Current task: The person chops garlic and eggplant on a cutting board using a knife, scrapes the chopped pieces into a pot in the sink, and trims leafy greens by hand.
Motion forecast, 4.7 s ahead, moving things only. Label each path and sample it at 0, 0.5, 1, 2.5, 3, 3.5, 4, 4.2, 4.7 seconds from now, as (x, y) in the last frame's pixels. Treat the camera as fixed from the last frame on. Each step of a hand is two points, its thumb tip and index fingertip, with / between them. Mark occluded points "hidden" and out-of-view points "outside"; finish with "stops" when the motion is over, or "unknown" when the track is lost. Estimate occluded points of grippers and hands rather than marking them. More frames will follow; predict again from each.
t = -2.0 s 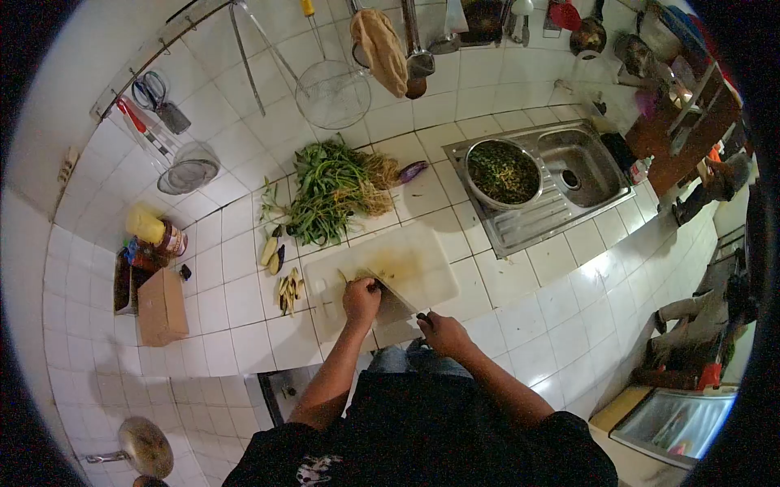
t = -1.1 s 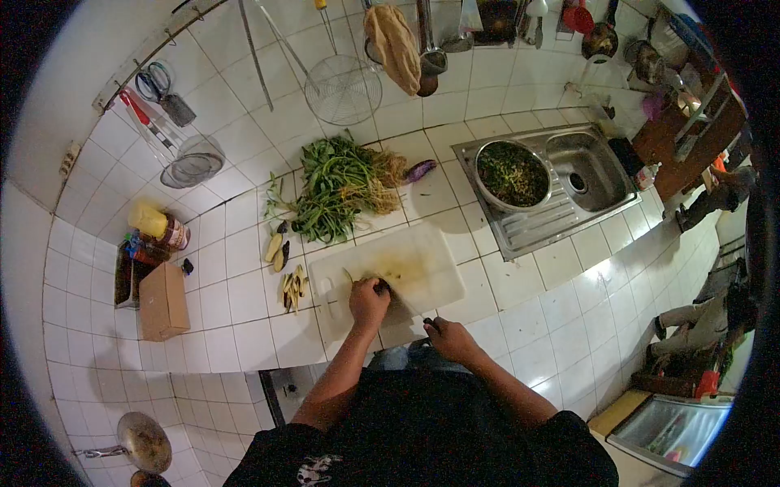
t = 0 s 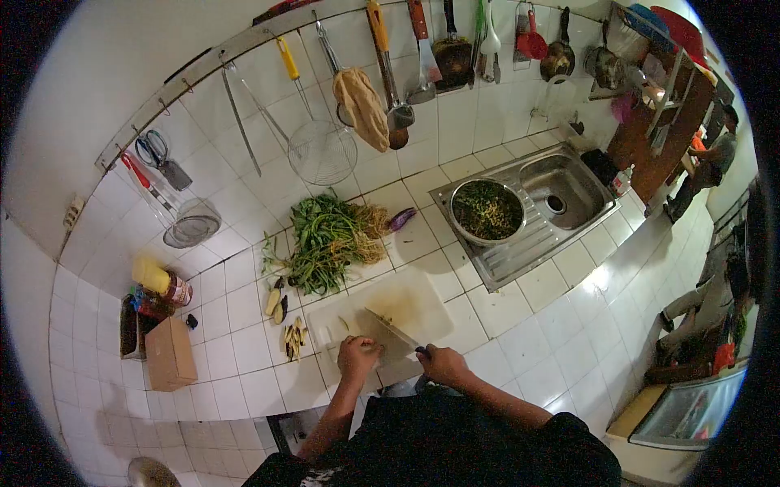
kitchen knife with black handle: (401, 334) (419, 332) (428, 339) (426, 341) (400, 349) (404, 354) (396, 349) stops
thin eggplant strips: (373, 345) (378, 329) (383, 313) hidden (345, 323) (366, 328) stops
left hand: (381, 348)/(369, 343) (407, 322)/(371, 306) (384, 308)/(374, 306) (347, 323)/(342, 318) (346, 330)/(344, 326) (365, 333)/(364, 327) stops
right hand: (418, 355)/(429, 356) (436, 357)/(447, 354) (446, 364)/(458, 360) (438, 371)/(451, 370) (416, 380)/(429, 377) (417, 375)/(426, 380) (409, 369)/(422, 374) stops

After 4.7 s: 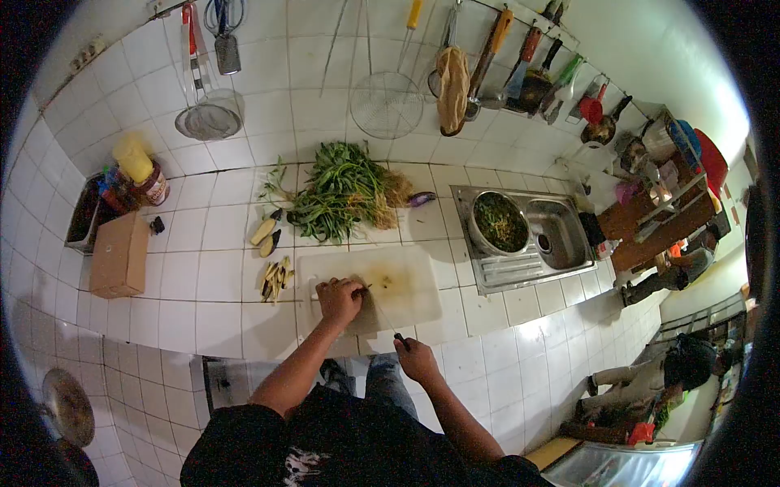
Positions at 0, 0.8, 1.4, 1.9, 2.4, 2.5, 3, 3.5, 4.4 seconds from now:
thin eggplant strips: (362, 290) (358, 294) (357, 295) (356, 295) (353, 296) stops

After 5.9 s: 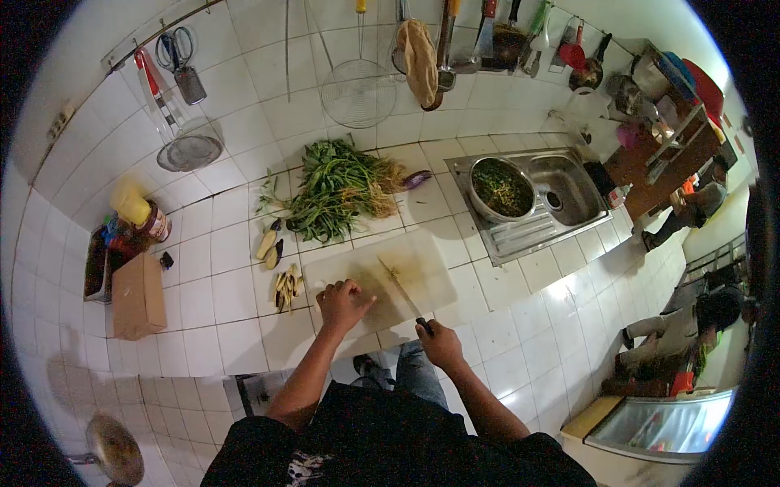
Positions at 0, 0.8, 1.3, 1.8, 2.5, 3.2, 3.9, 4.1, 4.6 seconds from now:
kitchen knife with black handle: (405, 295) (420, 314) (412, 317) (415, 319) (417, 322) (396, 321) (394, 318) (402, 314) (397, 311)
thin eggplant strips: hidden hidden hidden hidden hidden (286, 283) (317, 283) (326, 282) (359, 291)
left hand: (373, 302)/(356, 294) (399, 278)/(383, 256) (376, 271)/(372, 268) (386, 278)/(386, 273) (384, 271)/(376, 257) (292, 292)/(286, 285) (295, 282)/(294, 281) (334, 281)/(330, 278) (356, 298)/(354, 289)
right hand: (418, 327)/(426, 332) (434, 344)/(443, 345) (431, 350)/(442, 352) (433, 352)/(443, 352) (433, 353)/(440, 352) (416, 352)/(427, 352) (414, 348)/(427, 350) (418, 347)/(430, 353) (413, 341)/(423, 348)

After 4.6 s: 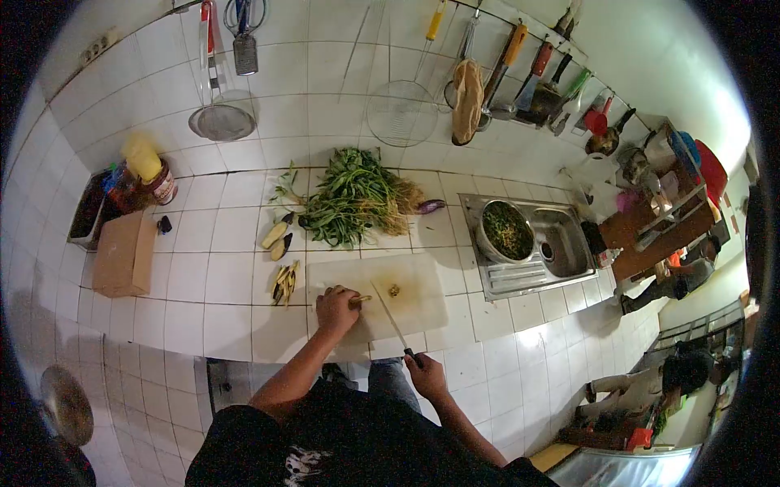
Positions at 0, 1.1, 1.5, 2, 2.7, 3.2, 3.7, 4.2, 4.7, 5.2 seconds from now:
kitchen knife with black handle: (395, 325) (384, 326) (377, 314) (376, 307) (392, 320) (391, 323) (385, 312) (389, 322) stops
right hand: (406, 356)/(413, 365) (391, 347)/(398, 355) (384, 335)/(390, 343) (388, 333)/(391, 348) (401, 347)/(403, 359) (405, 350)/(407, 364) (396, 338)/(401, 346) (401, 348)/(405, 357) stops

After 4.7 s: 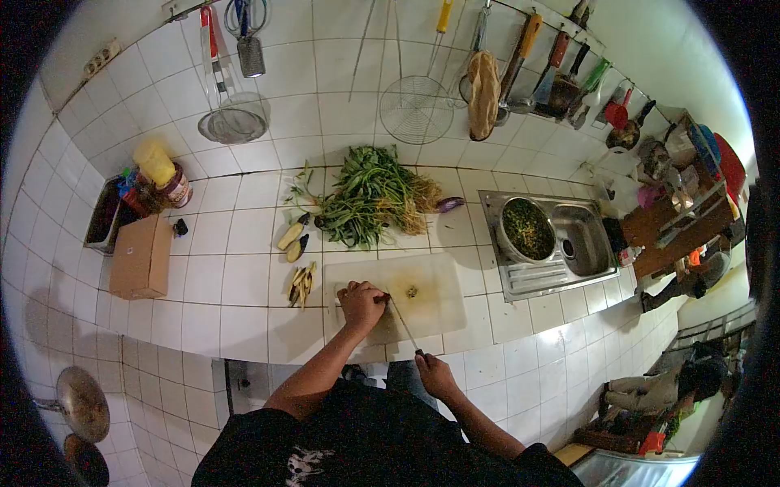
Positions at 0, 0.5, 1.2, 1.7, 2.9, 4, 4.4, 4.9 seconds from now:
kitchen knife with black handle: (405, 328) (405, 326) (405, 325) (403, 322) (424, 319) (419, 342) stops
thin eggplant strips: (383, 298) (380, 297) (381, 299) (380, 297) (388, 297) (371, 304) (365, 307) (389, 306)
left hand: (381, 301)/(381, 298) (381, 300)/(380, 296) (380, 301)/(379, 297) (381, 303)/(378, 296) (402, 303)/(388, 297) (401, 290)/(398, 287) (369, 308)/(367, 302) (389, 308)/(390, 305)
right hand: (418, 356)/(421, 362) (416, 351)/(424, 357) (417, 352)/(421, 361) (414, 347)/(420, 354) (432, 352)/(440, 356) (427, 375)/(437, 378) (431, 375)/(438, 380) (433, 368)/(437, 375)

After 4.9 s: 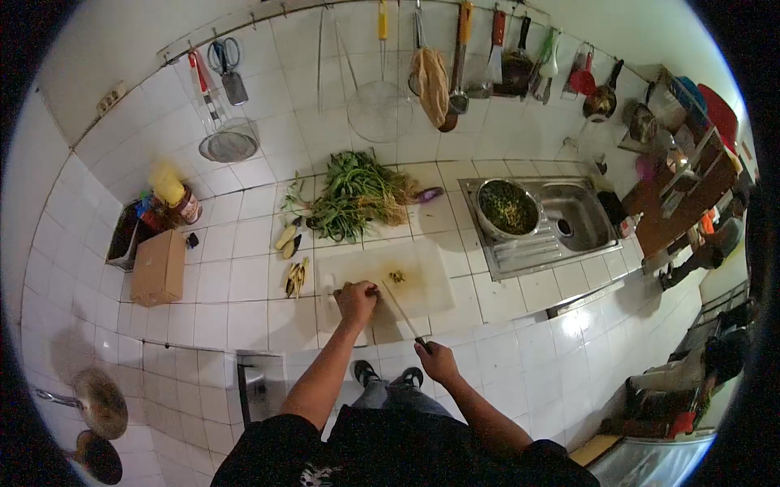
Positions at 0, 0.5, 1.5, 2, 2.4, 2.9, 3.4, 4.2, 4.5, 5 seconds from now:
thin eggplant strips: (373, 290) (371, 296) (369, 298) (369, 297) (370, 297) (369, 299) (367, 299) (368, 296) (366, 300) (357, 302)
left hand: (373, 292)/(374, 289) (370, 298)/(370, 294) (368, 301)/(368, 294) (368, 301)/(367, 295) (367, 302)/(366, 295) (370, 303)/(368, 296) (368, 300)/(365, 296) (368, 301)/(367, 297) (366, 302)/(364, 297) (371, 316)/(356, 294)
right hand: (416, 345)/(424, 354) (417, 338)/(427, 349) (408, 334)/(420, 344) (408, 341)/(421, 353) (403, 332)/(415, 342) (405, 344)/(415, 354) (408, 339)/(421, 350) (409, 343)/(422, 352) (410, 330)/(421, 340) (408, 343)/(417, 352)

